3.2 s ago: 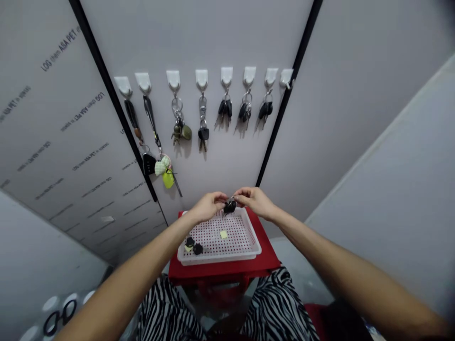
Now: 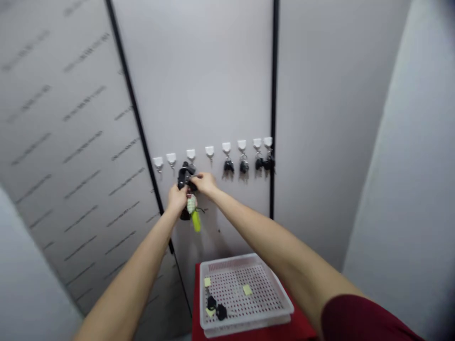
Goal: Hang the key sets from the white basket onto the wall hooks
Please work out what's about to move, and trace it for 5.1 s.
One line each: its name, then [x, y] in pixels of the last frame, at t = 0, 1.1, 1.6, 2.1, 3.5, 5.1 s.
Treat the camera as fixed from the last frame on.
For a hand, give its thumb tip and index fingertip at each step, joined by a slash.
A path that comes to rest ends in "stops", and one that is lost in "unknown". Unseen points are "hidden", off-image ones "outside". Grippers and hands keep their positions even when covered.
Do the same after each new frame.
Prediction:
black fob on leather strap: [183, 194] hidden [177, 172] [202, 223] hidden hidden
lanyard keys with neon green tag: [193, 206] hidden [192, 179] [212, 237] [252, 300] [252, 300]
key bunch with olive fob: [190, 178] hidden [202, 159] [223, 206] [272, 292] hidden
keys on metal clip: [193, 185] hidden [198, 161] [225, 216] hidden hidden
black key bunch: [228, 168] [228, 168] [228, 168] [228, 168] [229, 146] hidden
black key bunch: [244, 167] [244, 167] [244, 167] [244, 167] [245, 144] hidden

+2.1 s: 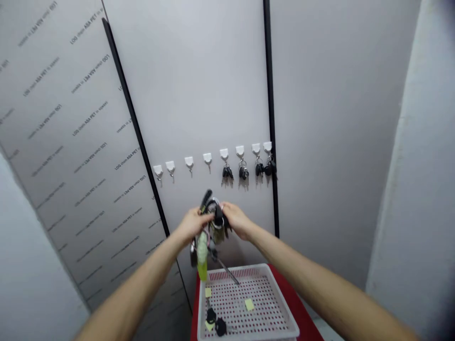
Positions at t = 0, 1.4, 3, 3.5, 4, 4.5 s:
lanyard keys with neon green tag: [203, 248] [239, 325] stops
key bunch with olive fob: [215, 216] [267, 311] hidden hidden hidden hidden
black key bunch: [227, 173] [228, 153] hidden [248, 179] [252, 167] [258, 185]
black key bunch: [243, 172] [245, 150] hidden [251, 165] [259, 167] [260, 187]
black key bunch: [259, 170] hidden hidden [263, 167] [265, 165] [257, 179]
left hand: [215, 218]/[211, 219] [220, 150]/[221, 153] unknown
right hand: [220, 207]/[218, 212] [252, 137]/[248, 140] unknown

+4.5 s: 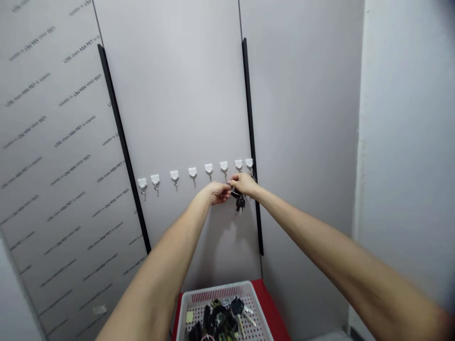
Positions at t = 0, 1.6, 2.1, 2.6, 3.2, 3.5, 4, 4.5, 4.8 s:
black fob on leather strap: hidden hidden hidden hidden [168, 331] [168, 331] [168, 331] [188, 336] [191, 323]
lanyard keys with neon green tag: [217, 336] [217, 336] [217, 336] [217, 336] [217, 336] [217, 336] [217, 336] outside [221, 337]
black key bunch: hidden [238, 183] [250, 183] [252, 161] [236, 314] hidden hidden hidden hidden
right hand: [228, 182]/[227, 185] [236, 183]/[242, 176] [251, 173]/[254, 175] [248, 169]/[249, 169] [231, 294]/[227, 287] [222, 219]/[222, 241] [211, 209]/[210, 234] outside [228, 322]/[224, 323]

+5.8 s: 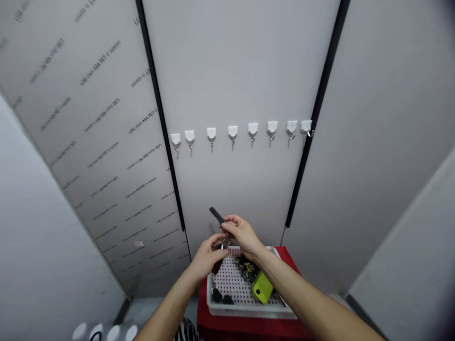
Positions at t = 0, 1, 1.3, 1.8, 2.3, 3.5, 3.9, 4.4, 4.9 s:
black fob on leather strap: [221, 241] [172, 183] [176, 181] [179, 180] [183, 180] stops
lanyard keys with neon green tag: [262, 286] [262, 286] [262, 286] [262, 286] [262, 281] [236, 249] [234, 250] [236, 246] [220, 262]
left hand: [229, 253]/[231, 238] [179, 170]/[182, 174] [181, 170]/[184, 172] [178, 189]/[176, 182] [257, 293]/[256, 279] [217, 247]/[221, 242] [229, 233]/[230, 234] [228, 222]/[233, 231] [219, 221]/[219, 230]
right hand: [222, 225]/[224, 223] [177, 162]/[176, 156] [179, 162]/[178, 155] [198, 184]/[194, 182] [271, 285]/[264, 270] [252, 234]/[248, 239] [238, 228]/[235, 232] [236, 231]/[229, 232] [227, 233]/[220, 237]

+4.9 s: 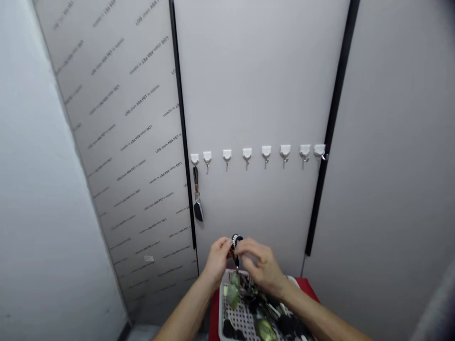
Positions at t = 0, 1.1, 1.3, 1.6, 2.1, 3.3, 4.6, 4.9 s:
lanyard keys with neon green tag: [235, 282] [203, 213] [207, 214] stops
key bunch with olive fob: [265, 328] [265, 328] [265, 328] [265, 328] [265, 328] [262, 323] [256, 315] [260, 298]
left hand: [233, 238]/[233, 247] [201, 173]/[200, 169] [204, 177]/[203, 175] [207, 183]/[206, 179] [248, 290]/[250, 278] [242, 278]/[242, 280] [243, 292]/[248, 287] [244, 290]/[249, 289]
right hand: [242, 252]/[234, 256] [204, 158]/[210, 165] [204, 161]/[209, 169] [206, 166]/[208, 173] [273, 291]/[271, 292] [264, 338]/[257, 313] [265, 336]/[268, 324] [262, 304]/[261, 297]

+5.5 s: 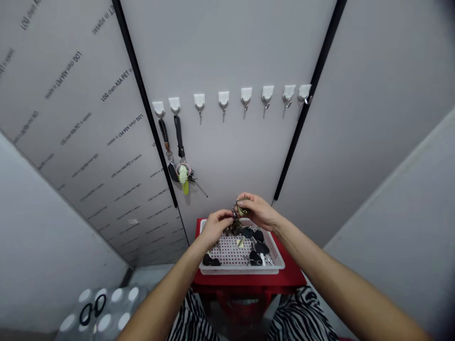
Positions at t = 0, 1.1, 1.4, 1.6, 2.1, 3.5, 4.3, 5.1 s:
key bunch with olive fob: [237, 219] [203, 144] [201, 135] [204, 140] stops
keys on metal clip: hidden hidden hidden hidden [242, 231] [230, 194] [217, 151] [224, 141]
left hand: [234, 220]/[237, 217] [201, 117]/[202, 115] [193, 111]/[196, 109] [197, 130]/[200, 126] [233, 237]/[237, 229] [228, 185]/[228, 184] [222, 126]/[225, 118] [235, 223]/[238, 216]
right hand: [239, 204]/[240, 202] [205, 117]/[206, 125] [202, 112]/[200, 118] [214, 134]/[211, 139] [252, 237]/[247, 231] [240, 191]/[237, 190] [226, 129]/[224, 133] [253, 226]/[248, 221]

